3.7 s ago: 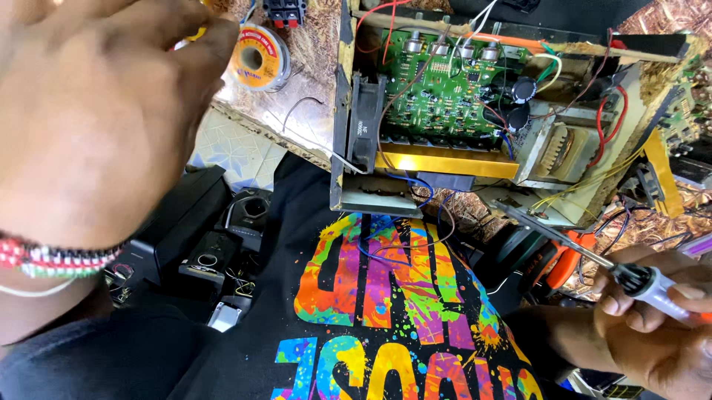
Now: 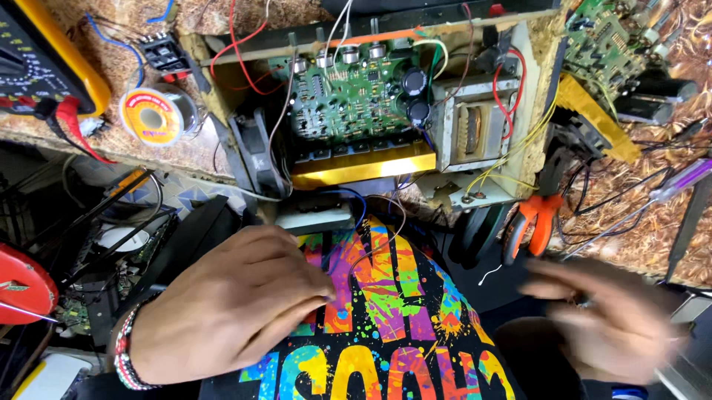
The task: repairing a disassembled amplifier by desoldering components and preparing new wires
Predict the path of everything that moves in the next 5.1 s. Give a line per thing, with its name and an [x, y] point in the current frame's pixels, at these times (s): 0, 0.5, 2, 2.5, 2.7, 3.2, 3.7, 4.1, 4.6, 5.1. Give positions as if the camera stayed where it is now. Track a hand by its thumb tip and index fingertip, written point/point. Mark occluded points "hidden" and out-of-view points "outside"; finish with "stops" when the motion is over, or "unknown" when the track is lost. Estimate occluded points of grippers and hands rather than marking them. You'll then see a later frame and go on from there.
green-handled wire cutters: [476, 228] hidden [529, 299] [460, 220] [461, 221] [466, 229] [466, 223] [466, 225] [477, 225] [482, 224]
thin brown wire: [400, 220] hidden [394, 236] [407, 207] [406, 200] [416, 204] [420, 200] [423, 201] [441, 196] [445, 195]
left hand: [316, 309]/[327, 293] [429, 351]/[467, 276] [446, 262]/[437, 287] [417, 313]/[413, 304] [404, 330]/[406, 299] [424, 324]/[422, 298] [427, 318]/[403, 298] [433, 327]/[411, 304] [454, 280]/[458, 260] [453, 269]/[463, 253]
right hand: [506, 299]/[492, 253] [455, 281]/[451, 274] [544, 349]/[551, 302] [450, 263]/[474, 259] [457, 263]/[468, 244] [475, 265]/[476, 246] [470, 267]/[478, 242] [468, 277]/[479, 266] [474, 254]/[488, 248] [480, 251]/[498, 252]

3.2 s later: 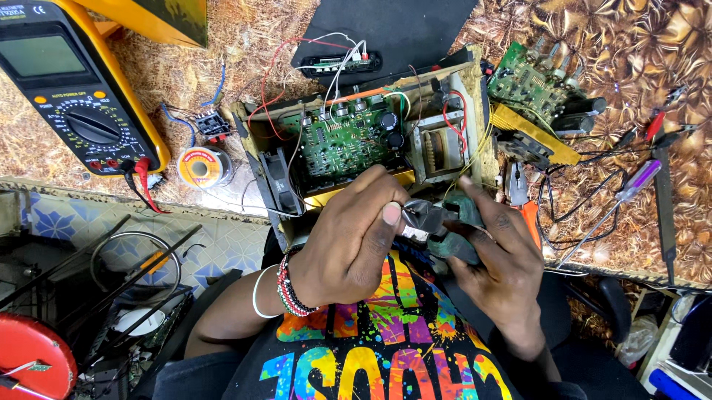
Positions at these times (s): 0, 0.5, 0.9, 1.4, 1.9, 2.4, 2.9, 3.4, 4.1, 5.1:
green-handled wire cutters: [447, 226] [446, 221] [447, 223] [458, 226] [462, 224] [461, 226] [457, 227] stops
thin brown wire: [404, 208] [406, 205] [409, 205] [424, 203] [426, 202] [432, 206] [431, 206] [432, 208] [431, 210] [422, 207]
left hand: [391, 211]/[399, 229] [391, 205]/[387, 232] [394, 207]/[392, 233] [415, 207]/[416, 194] [416, 204]/[421, 194] [426, 210]/[421, 197] [424, 206]/[420, 199] [427, 206]/[422, 203] [420, 213]/[423, 200] [414, 216]/[419, 224]
right hand: [451, 238]/[451, 227] [447, 239]/[452, 224] [446, 246]/[457, 244] [454, 238]/[464, 232] [457, 234]/[472, 234] [444, 234]/[460, 233] [435, 241]/[449, 232] [444, 235]/[465, 246] [455, 238]/[471, 247] [446, 238]/[464, 240]

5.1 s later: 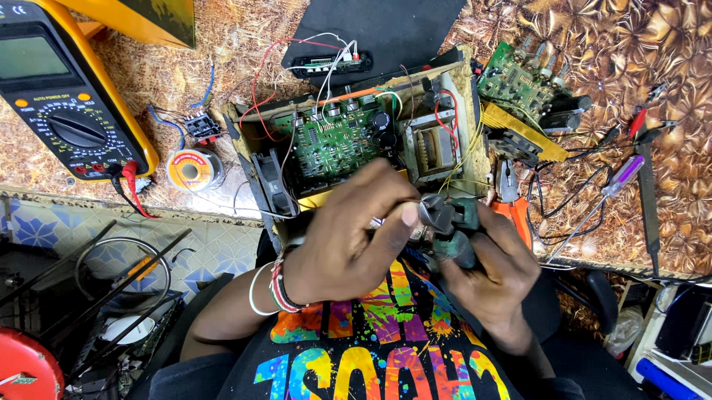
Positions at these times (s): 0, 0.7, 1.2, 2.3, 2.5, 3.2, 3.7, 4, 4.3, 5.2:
green-handled wire cutters: [449, 226] [468, 220] [487, 256] [517, 182] [522, 182] [522, 182] [522, 182] [522, 182] [522, 182] [515, 193]
thin brown wire: [418, 202] [385, 234] [431, 226] [447, 223] [451, 226] [441, 226] [439, 228] [398, 216] [398, 216] hidden
left hand: [412, 211]/[416, 220] [379, 195]/[396, 219] [430, 220]/[416, 252] [455, 223]/[458, 214] [455, 228]/[459, 214] [440, 230]/[447, 215] [438, 226]/[446, 213] [408, 205]/[424, 171] [390, 234]/[392, 217] [469, 233]/[459, 241]
right hand: [441, 234]/[459, 235] [431, 236]/[434, 238] [439, 238]/[446, 217] [495, 203]/[520, 196] [486, 234]/[518, 224] [449, 241]/[469, 216] [446, 236]/[460, 213] [506, 218]/[489, 242] [454, 275]/[455, 247] [481, 221]/[534, 181]

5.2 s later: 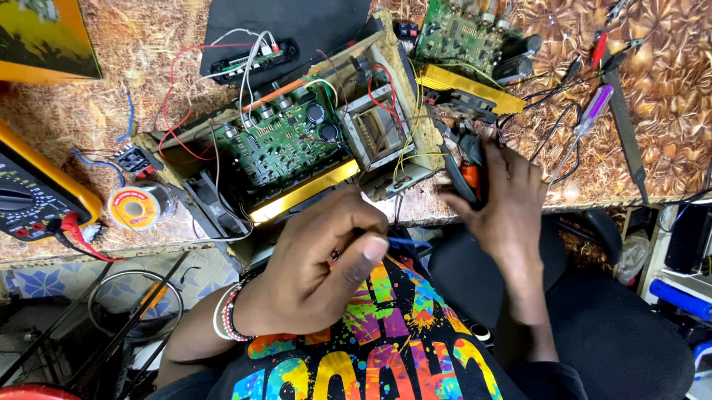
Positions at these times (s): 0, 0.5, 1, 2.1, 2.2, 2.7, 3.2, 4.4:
green-handled wire cutters: [465, 161] [533, 229] [393, 229] [384, 232] [384, 232] [387, 236] [394, 237] [395, 231]
thin blue wire: [403, 241] [380, 222] [344, 220] [346, 228] [347, 228] [351, 232] [351, 235] [346, 232]
left hand: [377, 238]/[381, 242] [363, 231]/[380, 212] [332, 231]/[333, 210] [340, 225]/[330, 222] [340, 224]/[330, 222] [342, 227]/[333, 228] [341, 235]/[335, 228] [342, 229]/[332, 220]
right hand: [442, 194]/[488, 141] [508, 262]/[500, 223] [396, 232]/[405, 220] [392, 238]/[414, 234] [393, 240]/[418, 236] [399, 245]/[423, 239] [401, 241]/[428, 238] [400, 243]/[417, 221]

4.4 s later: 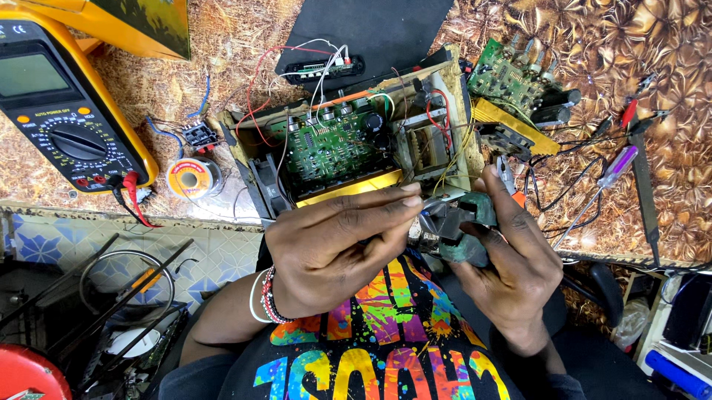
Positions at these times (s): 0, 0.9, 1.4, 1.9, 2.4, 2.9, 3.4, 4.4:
green-handled wire cutters: [461, 226] [459, 229] [459, 228] [457, 230] [459, 231] [463, 230] [463, 229] [443, 227]
thin blue wire: [422, 217] [422, 222] [421, 221] [418, 226] [420, 226] [420, 225] [421, 224] [416, 199]
left hand: [414, 215]/[416, 202] [416, 218]/[413, 210] [416, 220]/[415, 211] [413, 216]/[410, 213] [418, 220]/[411, 216] [414, 221]/[411, 215] [417, 228]/[412, 218] [403, 197]/[388, 224]
right hand: [450, 244]/[464, 229] [448, 243]/[465, 240] [445, 241]/[465, 234] [449, 241]/[470, 245] [452, 243]/[475, 243] [462, 233]/[477, 233] [461, 230]/[480, 237] [424, 242]/[440, 239]

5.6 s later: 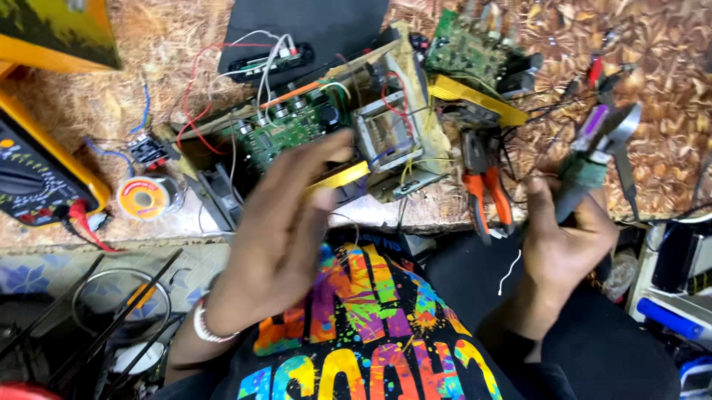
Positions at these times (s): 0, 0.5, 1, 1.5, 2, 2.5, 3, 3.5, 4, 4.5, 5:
green-handled wire cutters: [584, 169] [504, 228] [452, 251] [441, 238] [435, 227] [398, 216] [357, 224] [372, 195] [385, 213] [349, 225] [358, 227]
thin brown wire: [356, 231] [356, 231] [356, 231] [356, 231] hidden hidden hidden hidden [339, 209] [325, 225] [334, 229]
thin blue wire: hidden [292, 277] [314, 275] [255, 251] [325, 196] [266, 231] [261, 240] [155, 217] hidden hidden hidden
left hand: [320, 194]/[341, 138] [273, 289]/[271, 256] [300, 309]/[325, 287] [276, 271]/[273, 256] [330, 213]/[334, 197] [259, 227]/[272, 226] [241, 247]/[280, 237] [211, 196]/[228, 181] [261, 247]/[276, 226] [223, 252]/[251, 275] [227, 264]/[263, 274]
right hand: [532, 176]/[531, 179] [468, 250]/[476, 244] [425, 280]/[428, 264] [411, 267]/[416, 250] [404, 256]/[406, 242] [385, 236]/[413, 232] [350, 244]/[369, 231] [351, 213]/[358, 208] [368, 224]/[386, 219] [342, 237]/[363, 229] [349, 243]/[361, 215]

